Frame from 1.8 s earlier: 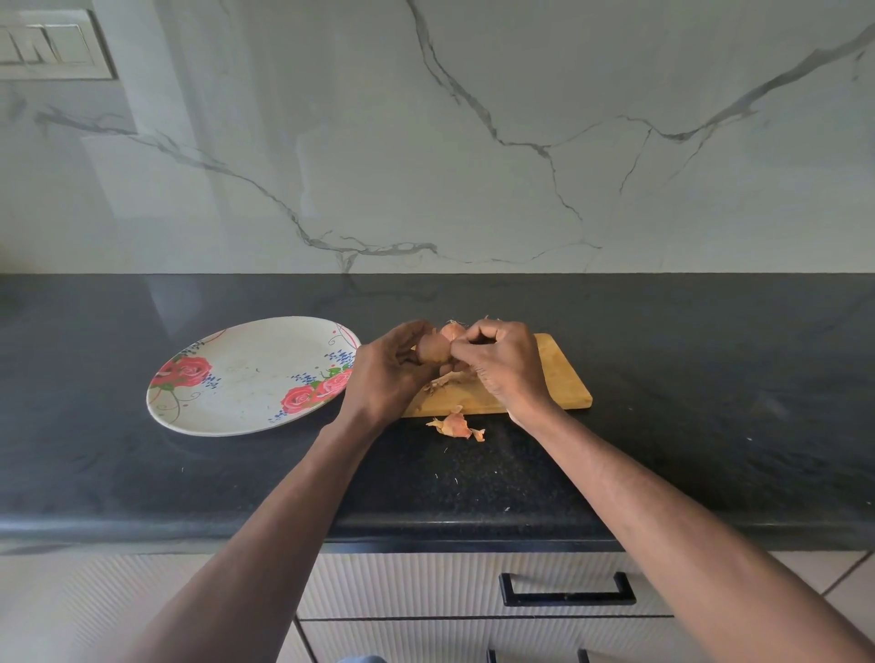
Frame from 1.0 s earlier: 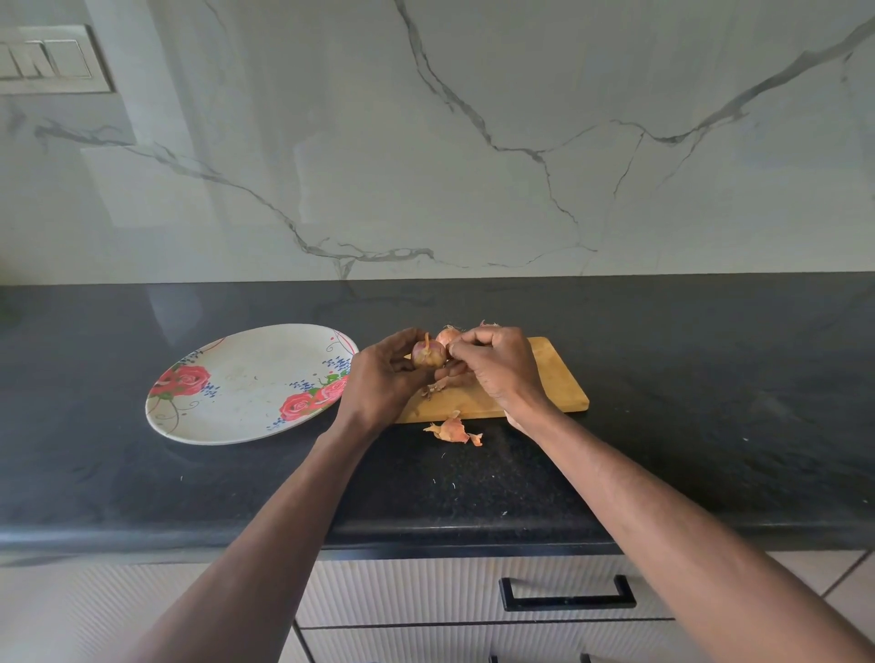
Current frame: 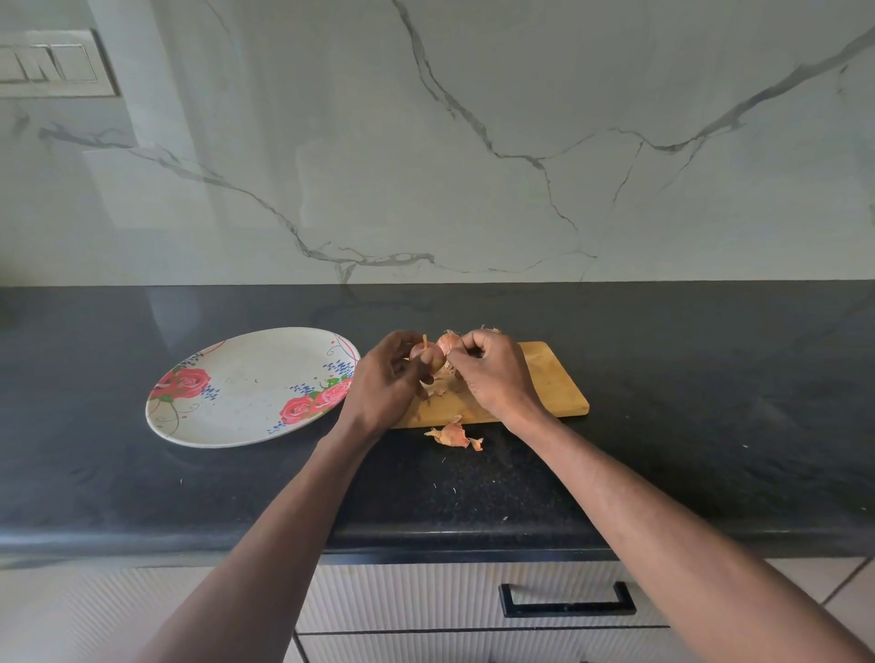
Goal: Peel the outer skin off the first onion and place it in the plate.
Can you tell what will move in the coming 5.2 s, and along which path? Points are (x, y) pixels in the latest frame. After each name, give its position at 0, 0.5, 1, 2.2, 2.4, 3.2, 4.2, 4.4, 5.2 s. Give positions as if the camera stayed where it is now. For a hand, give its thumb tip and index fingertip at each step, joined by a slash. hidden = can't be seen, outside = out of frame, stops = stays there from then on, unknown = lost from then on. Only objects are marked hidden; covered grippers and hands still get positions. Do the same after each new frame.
small red onion: (428, 357) (422, 353) (410, 346) (418, 350) (420, 352) (427, 361) (428, 359) stops
left hand: (429, 351)/(423, 340) (407, 342)/(421, 344) (394, 344)/(416, 341) (409, 337)/(424, 348) (412, 342)/(425, 344) (422, 349)/(431, 360) (426, 351)/(434, 352) (430, 354)/(438, 356) (423, 350)/(429, 349)
right hand: (449, 348)/(454, 367) (451, 355)/(461, 371) (444, 355)/(445, 354) (453, 362)/(444, 356) (444, 353)/(448, 368) (439, 359)/(439, 350) (442, 362)/(452, 373) (436, 354)/(447, 370) (443, 355)/(446, 361)

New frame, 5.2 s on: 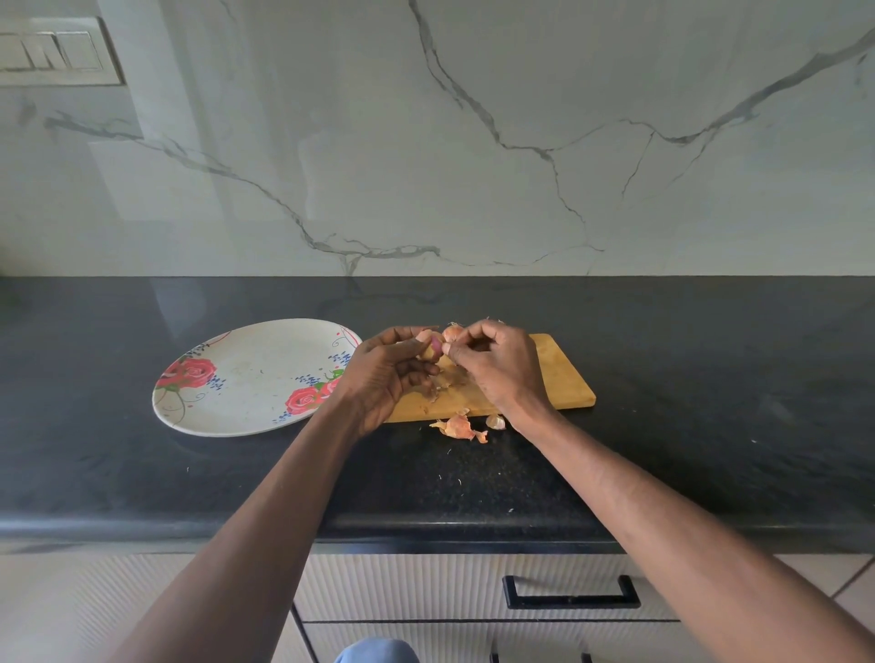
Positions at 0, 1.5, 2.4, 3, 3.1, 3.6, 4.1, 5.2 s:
left hand: (429, 341)/(435, 340) (440, 355)/(447, 342) (437, 351)/(436, 337) (426, 349)/(436, 341) (423, 350)/(435, 341) (415, 340)/(430, 339) (429, 341)/(437, 345) (427, 338)/(438, 345)

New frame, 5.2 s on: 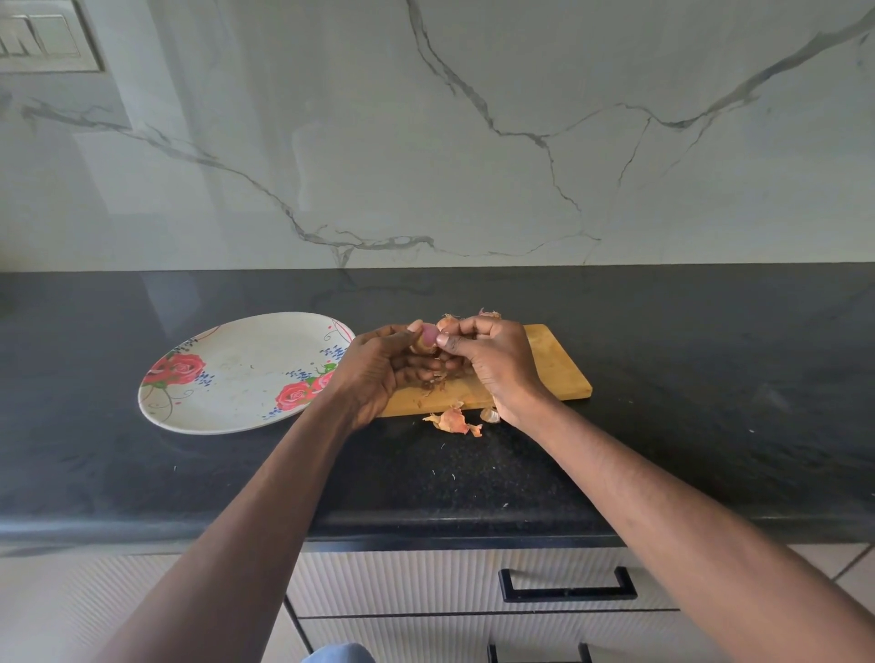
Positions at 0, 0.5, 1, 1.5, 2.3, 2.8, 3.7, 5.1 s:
left hand: (420, 330)/(431, 337) (423, 329)/(432, 338) (418, 332)/(433, 338) (414, 341)/(425, 329) (427, 360)/(438, 335) (437, 357)/(443, 335) (428, 344)/(431, 335) (430, 344)/(430, 332)

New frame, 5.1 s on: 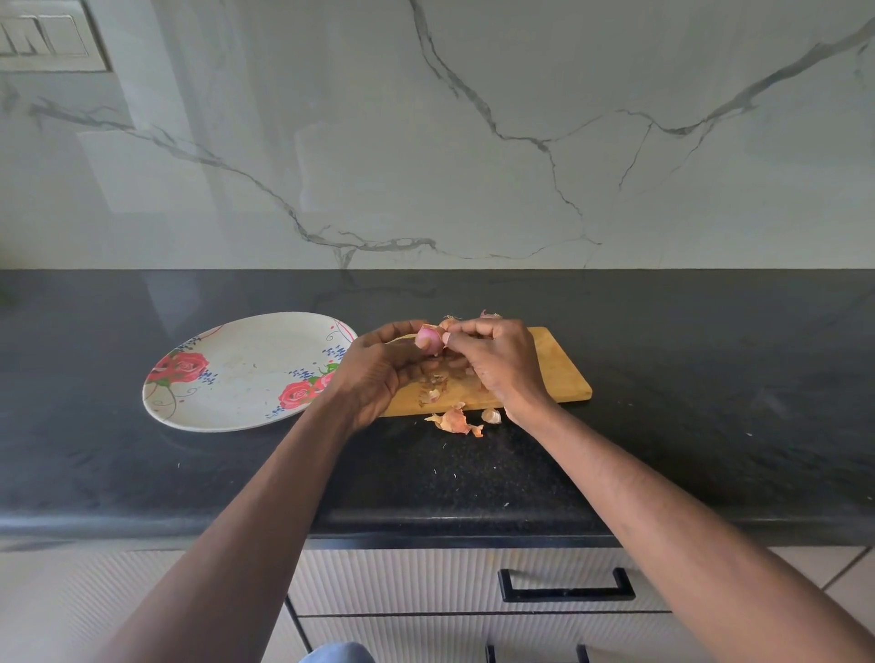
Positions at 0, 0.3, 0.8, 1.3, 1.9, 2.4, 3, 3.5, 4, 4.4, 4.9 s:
small red onion: (429, 339) (430, 351) (434, 357) (434, 357) (430, 355) (430, 349) (426, 342) (420, 341) (426, 335) (433, 343) (428, 338)
left hand: (433, 345)/(433, 333) (424, 337)/(425, 339) (429, 340)/(430, 344) (432, 341)/(433, 345) (426, 337)/(431, 342) (420, 331)/(424, 338) (424, 333)/(419, 333) (409, 322)/(414, 326) (428, 335)/(425, 326) (434, 344)/(436, 332) (425, 335)/(426, 327)
right hand: (444, 337)/(443, 332) (438, 343)/(440, 329) (435, 355)/(443, 350) (435, 356)/(445, 356) (432, 353)/(440, 352) (450, 342)/(445, 353) (445, 347)/(445, 340) (453, 344)/(450, 338) (442, 341)/(440, 339) stops

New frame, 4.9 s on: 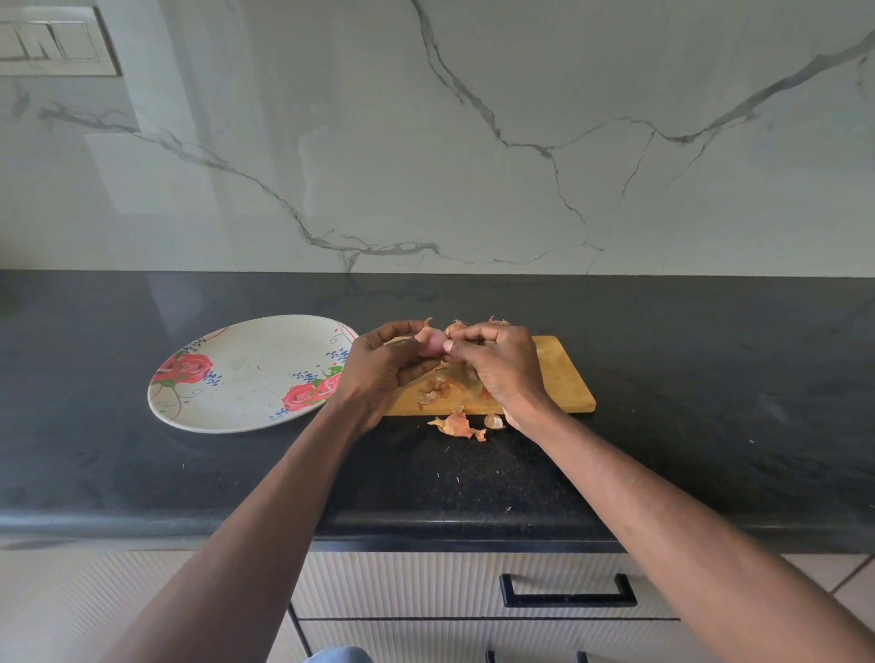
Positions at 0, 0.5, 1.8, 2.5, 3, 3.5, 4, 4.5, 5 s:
left hand: (429, 338)/(430, 331) (425, 336)/(431, 332) (425, 339)/(429, 325) (436, 344)/(438, 333) (424, 336)/(436, 339) (420, 326)/(438, 345) (413, 318)/(434, 351) (431, 346)/(431, 326) (431, 345)/(433, 326)
right hand: (441, 347)/(442, 339) (450, 344)/(452, 336) (447, 346)/(445, 333) (451, 342)/(453, 348) (454, 339)/(451, 336) (445, 343)/(445, 330) (441, 344)/(439, 329) (450, 336)/(449, 329) (463, 327)/(459, 318)

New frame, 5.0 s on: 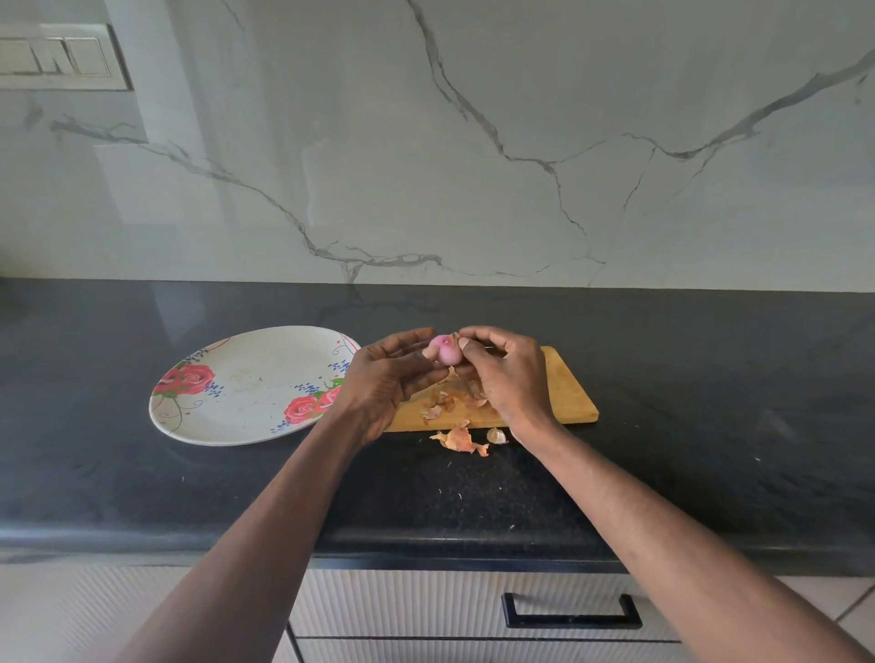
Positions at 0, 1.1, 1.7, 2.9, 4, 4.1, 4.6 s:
small red onion: (446, 350) (437, 361) (439, 365) (435, 354) (429, 350) (428, 349) (426, 342)
left hand: (434, 359)/(436, 339) (433, 355)/(439, 349) (432, 352)/(435, 353) (422, 347)/(432, 347) (417, 339)/(424, 345) (415, 337)/(422, 344) (409, 340)/(422, 336)
right hand: (466, 340)/(462, 332) (450, 350)/(452, 364) (446, 361)/(458, 367) (452, 335)/(455, 357) (458, 351)/(462, 364) (456, 349)/(466, 366) (452, 358)/(447, 352)

